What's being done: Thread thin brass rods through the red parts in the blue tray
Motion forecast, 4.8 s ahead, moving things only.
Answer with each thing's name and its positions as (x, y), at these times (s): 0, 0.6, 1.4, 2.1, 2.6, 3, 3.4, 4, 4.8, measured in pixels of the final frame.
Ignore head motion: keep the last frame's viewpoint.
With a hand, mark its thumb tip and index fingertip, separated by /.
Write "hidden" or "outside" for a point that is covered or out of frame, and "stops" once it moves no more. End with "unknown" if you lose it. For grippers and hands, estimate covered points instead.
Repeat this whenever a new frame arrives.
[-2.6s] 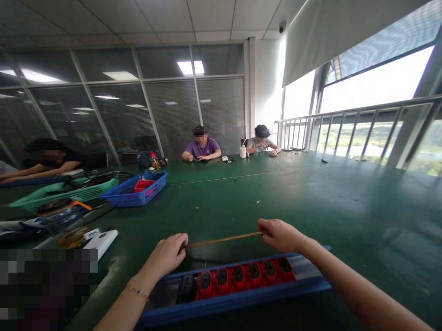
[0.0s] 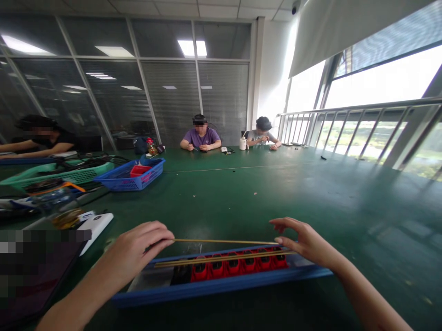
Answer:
thin brass rod: (224, 242) (223, 225) (217, 226) (217, 226) (217, 226) (217, 226) (222, 227) (221, 228) (231, 249)
thin brass rod: (224, 257) (220, 258) (241, 239) (220, 229) (213, 228) (219, 228) (221, 229) (222, 229) (234, 248)
thin brass rod: (224, 259) (224, 259) (224, 259) (224, 259) (229, 257) (221, 233) (221, 230) (221, 230) (232, 252)
left hand: (171, 244)/(173, 241) (187, 226)/(188, 230) (183, 230)/(186, 233) (179, 238)/(179, 241) (166, 263)/(173, 266) (171, 236)/(172, 241) (179, 235)/(184, 232) (176, 233)/(182, 233) (178, 243)/(178, 245)
right hand: (279, 240)/(272, 224) (283, 249)/(285, 253) (300, 217)/(303, 228) (264, 226)/(266, 228) (257, 224)/(253, 221) (266, 209)/(264, 210) (263, 230)/(259, 223) (265, 226)/(260, 225) (279, 256)/(269, 241)

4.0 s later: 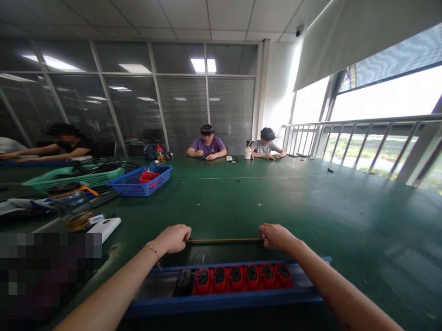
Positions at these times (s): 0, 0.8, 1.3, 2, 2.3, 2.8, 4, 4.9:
thin brass rod: (225, 240) (237, 261) (231, 269) (232, 271) (235, 264) (247, 235) (224, 236) (224, 236)
thin brass rod: (225, 241) (238, 262) (232, 271) (235, 272) (238, 271) (238, 271) (233, 251) (227, 237)
thin brass rod: (225, 242) (237, 265) (231, 275) stops
left hand: (180, 242)/(186, 242) (184, 253)/(183, 255) (186, 267)/(182, 265) (188, 268)/(186, 273) (187, 269)/(187, 270) (187, 267)/(186, 269) (175, 248)/(172, 255) (188, 241)/(190, 240)
right hand: (270, 240)/(264, 239) (284, 273)/(273, 256) (279, 263)/(279, 262) (285, 265)/(290, 273) (286, 252)/(291, 262) (293, 220)/(294, 233) (268, 233)/(262, 234) (288, 265)/(287, 265)

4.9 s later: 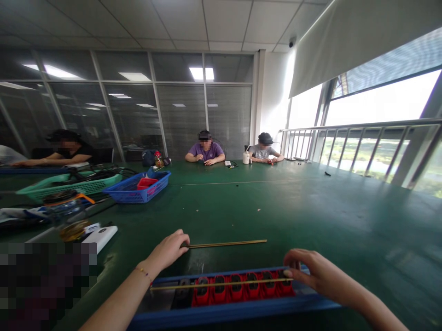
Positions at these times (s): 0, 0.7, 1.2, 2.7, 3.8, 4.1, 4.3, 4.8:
thin brass rod: (227, 243) (227, 243) (227, 243) (221, 243) (231, 276) (232, 277) (234, 276) (244, 263)
thin brass rod: (227, 244) (224, 244) (224, 244) (222, 243) (231, 279) (232, 279) (235, 279) (238, 279)
thin brass rod: (221, 283) (229, 274) (241, 240) (222, 244) (230, 282) stops
left hand: (187, 248)/(189, 247) (185, 248)/(187, 249) (189, 241)/(187, 248) (178, 246)/(183, 247) (184, 276)/(184, 276) (186, 277)/(188, 280) (187, 277)/(188, 282) (186, 276)/(189, 268)
right hand: (288, 271)/(288, 271) (291, 257)/(299, 269) (293, 228)/(298, 240) (266, 244)/(260, 243) (278, 270)/(277, 270) (279, 270)/(275, 269) (284, 268)/(287, 277) (298, 245)/(302, 260)

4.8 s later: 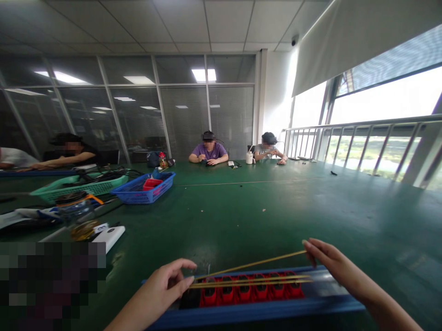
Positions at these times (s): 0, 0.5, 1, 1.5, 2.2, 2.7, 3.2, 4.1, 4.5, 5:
thin brass rod: (252, 265) (236, 242) (224, 248) (230, 246) (230, 246) (230, 246) (230, 246) (227, 245) (233, 260) (238, 275)
thin brass rod: (247, 280) (247, 280) (242, 281) (239, 256) (233, 248) (231, 247) (231, 247) (227, 246) (234, 260) (240, 278)
thin brass rod: (247, 284) (247, 284) (247, 284) (247, 284) (228, 284) (232, 275) (226, 257) (227, 247) (233, 265) (238, 280)
left hand: (194, 277)/(196, 269) (189, 274)/(182, 287) (184, 284)/(178, 291) (176, 260)/(179, 260) (193, 250)/(195, 247) (192, 249)/(192, 250) (193, 248)/(191, 251) (185, 251)/(189, 251) (188, 266)/(194, 252) (194, 277)/(190, 277)
right hand: (306, 246)/(311, 262) (278, 232)/(283, 243) (267, 244)/(265, 247) (273, 233)/(269, 232) (296, 284)/(292, 275) (299, 264)/(302, 278) (272, 249)/(276, 254) (269, 245)/(262, 243) (286, 262)/(278, 254) (290, 276)/(290, 274)

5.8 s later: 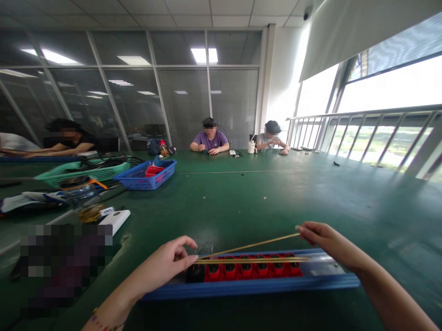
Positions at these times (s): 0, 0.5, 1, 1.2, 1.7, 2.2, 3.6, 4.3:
thin brass rod: (249, 246) (230, 226) (225, 231) (234, 229) (234, 229) (234, 229) (231, 229) (230, 233)
thin brass rod: (249, 259) (247, 260) (244, 255) (235, 236) (229, 234) (234, 232) (230, 232) (229, 234)
thin brass rod: (249, 262) (249, 262) (249, 262) (249, 262) (249, 262) (236, 258) (231, 235) (230, 235)
left hand: (198, 256)/(197, 251) (189, 259)/(188, 267) (186, 250)/(186, 258) (181, 235)/(180, 240) (195, 236)/(195, 234) (196, 233)/(196, 234) (194, 241)/(195, 237) (188, 237)/(193, 238)
right hand: (298, 229)/(302, 241) (270, 217)/(274, 225) (266, 230)/(263, 231) (266, 230)/(263, 232) (266, 229)/(264, 231) (298, 252)/(302, 259) (269, 232)/(271, 234) (272, 233)/(265, 231)

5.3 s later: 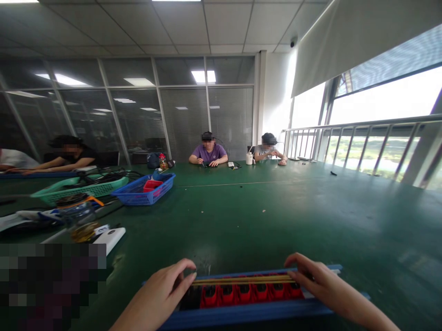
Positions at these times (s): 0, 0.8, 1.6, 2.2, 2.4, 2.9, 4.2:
thin brass rod: (240, 278) (241, 277) (255, 234) (222, 249) (227, 248) stops
thin brass rod: (240, 279) (241, 280) (245, 281) (241, 280) (244, 278) (236, 254) (228, 249)
thin brass rod: (240, 282) (241, 284) (240, 284) (240, 284) (240, 284) (240, 284) (232, 250)
left hand: (194, 275)/(196, 273) (195, 273)/(196, 284) (191, 271)/(189, 276) (183, 279)/(182, 289) (184, 280)/(182, 288) (187, 251)/(185, 256) (190, 247)/(189, 251)
right hand: (293, 271)/(288, 270) (289, 267)/(291, 276) (305, 226)/(310, 240) (269, 247)/(265, 250) (271, 249)/(264, 248) (302, 246)/(294, 245) (276, 237)/(281, 251)

